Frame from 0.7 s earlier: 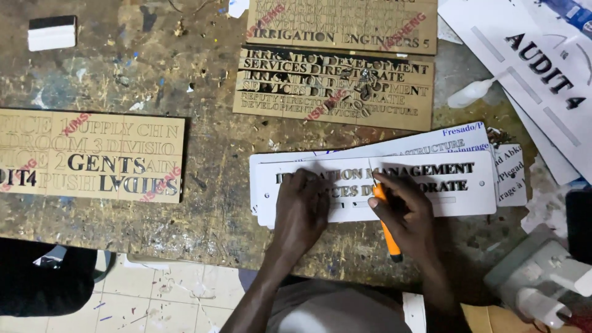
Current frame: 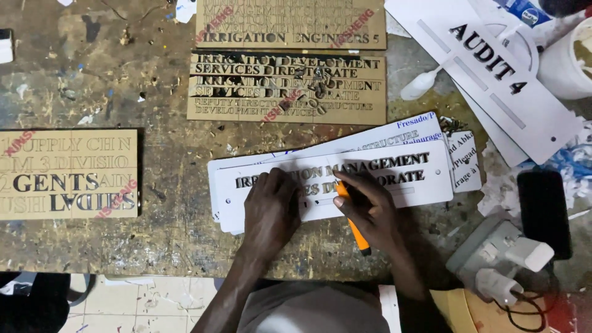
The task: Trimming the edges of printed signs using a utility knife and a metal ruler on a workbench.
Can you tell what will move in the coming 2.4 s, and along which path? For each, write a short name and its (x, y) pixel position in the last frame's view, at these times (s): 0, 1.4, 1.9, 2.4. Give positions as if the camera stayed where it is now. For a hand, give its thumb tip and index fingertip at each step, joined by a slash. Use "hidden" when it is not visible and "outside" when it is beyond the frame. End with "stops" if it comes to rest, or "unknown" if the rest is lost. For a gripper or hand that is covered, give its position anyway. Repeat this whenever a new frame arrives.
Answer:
right hand: (336, 200)/(334, 172) (343, 192)/(346, 163) (345, 189)/(348, 163) (342, 193)/(345, 167)

